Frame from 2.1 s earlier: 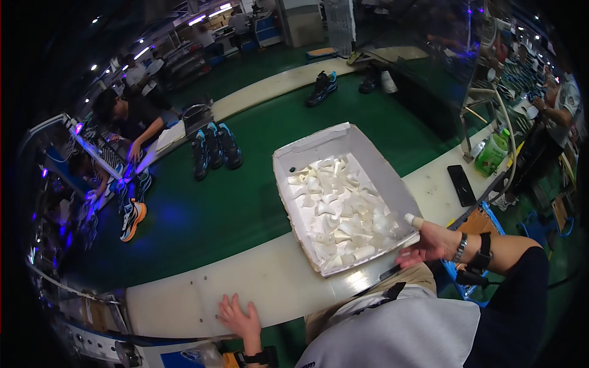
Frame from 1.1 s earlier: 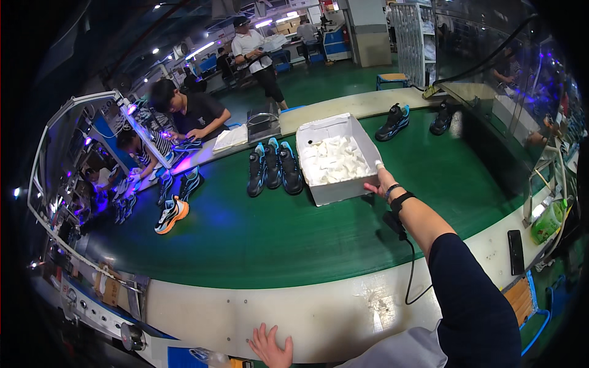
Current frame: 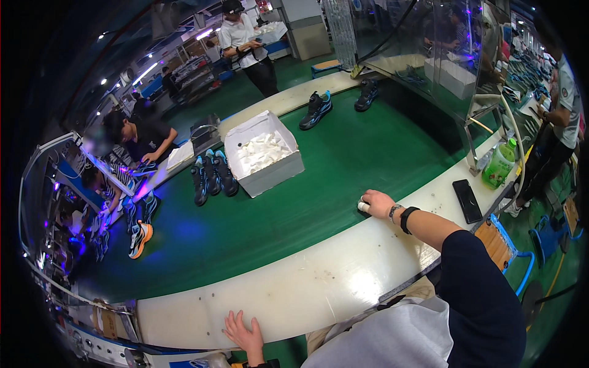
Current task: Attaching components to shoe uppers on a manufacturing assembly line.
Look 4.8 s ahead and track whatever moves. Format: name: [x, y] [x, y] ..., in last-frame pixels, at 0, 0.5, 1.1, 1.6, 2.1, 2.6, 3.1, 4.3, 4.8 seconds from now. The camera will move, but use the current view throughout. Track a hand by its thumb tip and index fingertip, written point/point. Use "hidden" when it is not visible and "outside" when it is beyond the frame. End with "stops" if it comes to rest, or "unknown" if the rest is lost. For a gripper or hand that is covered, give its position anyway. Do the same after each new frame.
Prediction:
left hand: [256, 322]/[242, 314] [255, 321]/[243, 312] [259, 322]/[246, 314] [259, 320]/[246, 311] [260, 319]/[248, 310] [259, 318]/[248, 309] [261, 318]/[249, 310] [284, 323]/[268, 315] [297, 326]/[277, 313]
right hand: [361, 205]/[364, 202] [362, 206]/[359, 202] [366, 209]/[364, 204] [379, 172]/[377, 180] [451, 125]/[450, 120] [456, 136]/[459, 136] [459, 125]/[460, 131] [311, 179]/[313, 177] [296, 182]/[292, 168]

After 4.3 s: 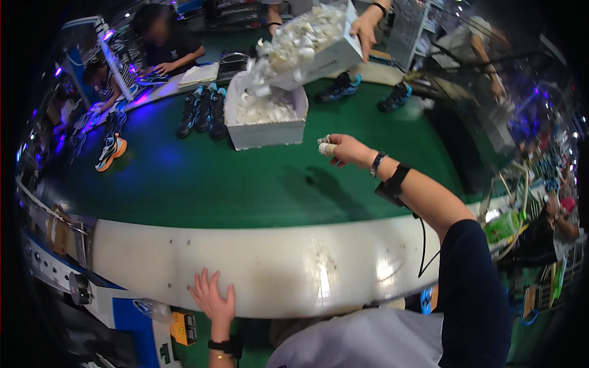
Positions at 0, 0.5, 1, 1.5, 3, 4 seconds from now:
left hand: [232, 289]/[219, 275] [244, 297]/[228, 276] [242, 123]/[218, 113] [257, 122]/[233, 102] [258, 120]/[235, 101] [230, 140]/[228, 135]
right hand: [320, 149]/[321, 148] [299, 145]/[302, 130] [305, 58]/[309, 36] [265, 104]/[261, 97] [284, 80]/[288, 69] [309, 132]/[310, 132]

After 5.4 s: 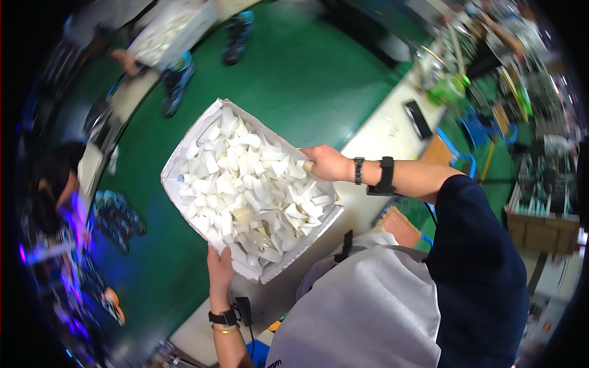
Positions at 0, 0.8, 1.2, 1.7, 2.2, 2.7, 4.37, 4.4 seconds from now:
white cardboard box of inserts: [250, 190] [418, 216] [418, 199] [425, 187] [421, 281] stops
black and blue sneaker: [237, 39] [237, 39] [237, 39] [237, 39] [237, 39] [167, 81] [293, 350] [299, 355]
left hand: [229, 249]/[224, 233] [376, 204]/[381, 190] [398, 211]/[399, 191] [331, 210]/[331, 196] [189, 211]/[181, 201] [145, 153]/[124, 148] [322, 287]/[309, 279] [324, 285]/[311, 278]
right hand: [309, 166]/[300, 158] [438, 255]/[439, 250] [435, 231]/[436, 226] [453, 205]/[461, 195] [278, 101]/[268, 91] [179, 73]/[179, 52] [360, 282]/[342, 282] [359, 283]/[340, 283]

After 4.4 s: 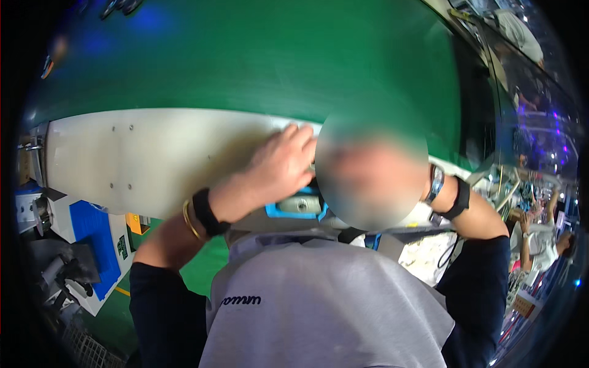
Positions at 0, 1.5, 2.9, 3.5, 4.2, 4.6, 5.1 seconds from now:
black and blue sneaker: [306, 204] [306, 204] [306, 204] [306, 204] [325, 217] [316, 191] [328, 193]
black and blue sneaker: [315, 166] [347, 153] [335, 141] [356, 141] [360, 159] [350, 154] [350, 154]
left hand: [313, 174]/[318, 149] [334, 165]/[336, 136] [333, 174]/[339, 134] [334, 162]/[333, 126] [343, 198]/[346, 190] [302, 214]/[301, 191] [319, 218]/[321, 199]
right hand: [357, 207]/[342, 185] [362, 171]/[364, 147] [352, 165]/[369, 155] [360, 161]/[366, 148] [361, 252]/[342, 216] [346, 230]/[349, 201] [346, 231]/[359, 192]

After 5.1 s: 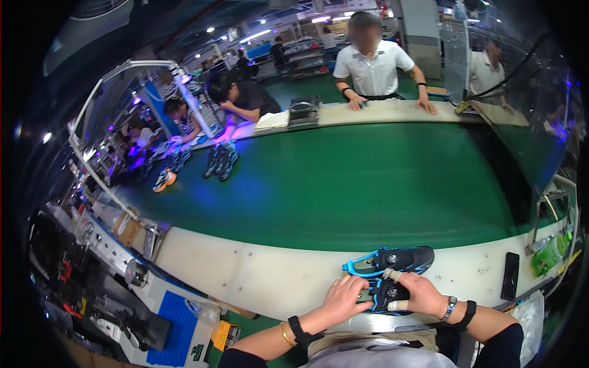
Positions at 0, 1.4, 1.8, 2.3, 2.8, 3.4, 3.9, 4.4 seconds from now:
black and blue sneaker: [385, 296] [378, 295] [379, 294] [381, 294] [379, 295] [380, 295] [392, 284] [394, 287]
left hand: [371, 304]/[368, 288] [367, 304]/[365, 284] [367, 304]/[365, 286] [369, 307]/[364, 286] [372, 311]/[365, 283] [372, 310]/[367, 281] [373, 303]/[367, 270] [373, 302]/[373, 272]
right hand: [390, 307]/[388, 272] [378, 301]/[386, 288] [379, 301]/[390, 286] [380, 298]/[391, 286] [382, 303]/[381, 285] [377, 301]/[383, 289] [417, 316]/[417, 299] [505, 329]/[507, 320]

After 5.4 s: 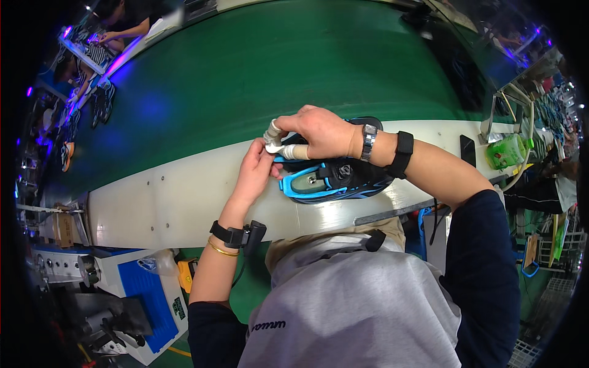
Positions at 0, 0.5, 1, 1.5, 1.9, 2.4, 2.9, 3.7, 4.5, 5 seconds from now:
black and blue sneaker: [333, 181] [333, 181] [333, 181] [333, 181] [333, 181] [333, 181] [368, 172] [337, 176] [302, 27] [300, 21]
black and blue sneaker: [345, 136] [318, 149] [331, 137] [327, 138] [327, 138] [327, 138] [327, 138] [330, 135] [324, 23] [327, 24]
white heel insert: [274, 147] [281, 142] [268, 143] [281, 147] [281, 147] [281, 147] [281, 147] [299, 128] [317, 0] [326, 1]
white heel insert: hidden hidden hidden [481, 203] [365, 210] [328, 223] [292, 195] [290, 153] [302, 3] [304, 2]
black and blue sneaker: hidden hidden hidden hidden hidden hidden [453, 72] [453, 72] [453, 72] [445, 58]
left hand: [274, 145]/[279, 145] [283, 146]/[284, 145] [266, 142]/[267, 138] [248, 160]/[238, 138] [368, 243]/[376, 208] [316, 209]/[314, 214] [287, 179]/[286, 169] [281, 154]/[284, 146] [251, 231]/[234, 194] [248, 222]/[229, 189]
right hand: [286, 151]/[277, 136] [298, 141]/[285, 106] [478, 218]/[481, 213] [476, 204]/[486, 192] [374, 211]/[360, 168] [335, 239]/[321, 211] [297, 188]/[280, 169] [343, 188]/[337, 148] [314, 31]/[324, 15] [439, 74]/[453, 67]

